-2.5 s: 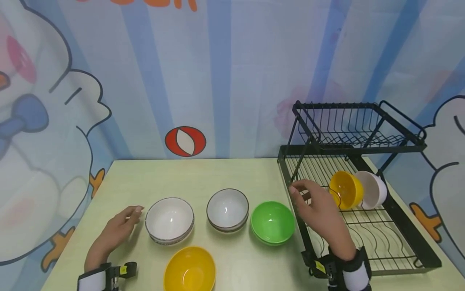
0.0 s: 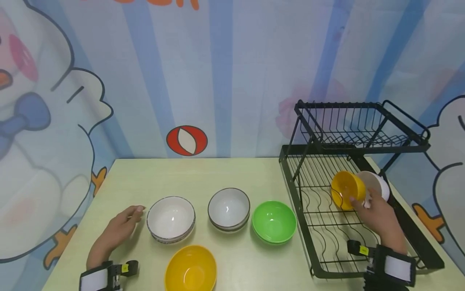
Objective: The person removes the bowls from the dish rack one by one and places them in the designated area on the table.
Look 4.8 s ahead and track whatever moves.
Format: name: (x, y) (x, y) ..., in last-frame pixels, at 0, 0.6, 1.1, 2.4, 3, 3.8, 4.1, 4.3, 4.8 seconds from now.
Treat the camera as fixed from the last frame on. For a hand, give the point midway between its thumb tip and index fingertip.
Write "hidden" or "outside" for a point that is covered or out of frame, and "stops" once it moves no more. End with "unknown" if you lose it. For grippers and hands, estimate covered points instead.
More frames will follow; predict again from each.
yellow plastic bowl: (348, 190) (348, 191) (350, 190) (350, 187) (317, 190) (275, 201) (264, 206) (253, 212) (235, 225)
right hand: (350, 189) (344, 185) (345, 185) (358, 180) (323, 179) (283, 184) (270, 186) (261, 190) (245, 200)

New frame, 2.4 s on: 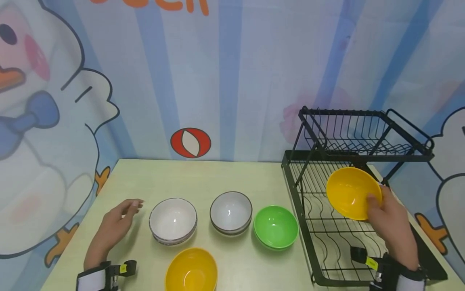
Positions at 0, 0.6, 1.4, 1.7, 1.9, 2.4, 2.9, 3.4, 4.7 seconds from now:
yellow plastic bowl: (353, 193) (319, 196) (278, 206) (266, 210) (256, 216) (237, 228) (224, 239) (212, 249) (194, 272)
right hand: (361, 187) (326, 185) (285, 188) (273, 191) (263, 194) (247, 203) (234, 213) (223, 223) (207, 242)

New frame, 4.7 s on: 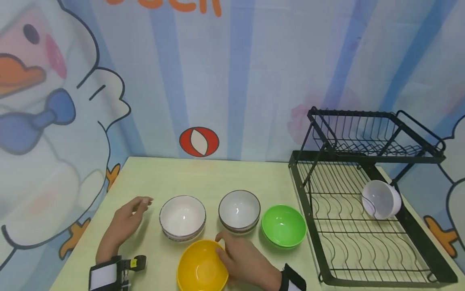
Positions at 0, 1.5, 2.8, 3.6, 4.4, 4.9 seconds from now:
right hand: (215, 239) (243, 209) (346, 179) (381, 188) (396, 193) (400, 194)

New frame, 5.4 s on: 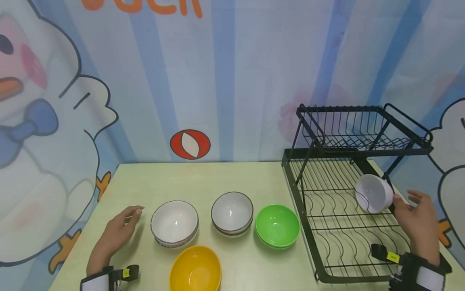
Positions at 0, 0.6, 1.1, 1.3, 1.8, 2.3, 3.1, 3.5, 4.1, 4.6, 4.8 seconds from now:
right hand: (391, 190) (391, 191) (389, 192) (389, 191) (387, 190) (382, 188) (379, 192) (377, 192) (370, 195) (368, 197) (367, 198)

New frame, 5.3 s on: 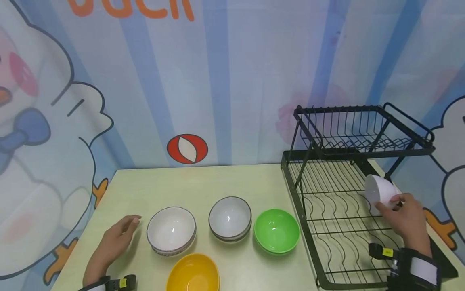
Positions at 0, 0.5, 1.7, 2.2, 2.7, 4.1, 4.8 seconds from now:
white plastic bowl: (381, 193) (381, 188) (364, 187) (367, 185) (356, 189) (297, 214) (278, 239)
right hand: (374, 199) (375, 197) (378, 181) (376, 181) (361, 180) (299, 191) (273, 208)

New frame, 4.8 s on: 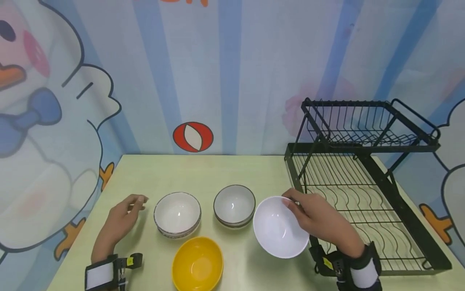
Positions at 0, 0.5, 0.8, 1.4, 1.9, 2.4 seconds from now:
white plastic bowl: (280, 227) (268, 243) (266, 247) (261, 257) (258, 261) (254, 265)
right hand: (277, 199) (264, 211) (263, 215) (258, 224) (254, 229) (252, 233)

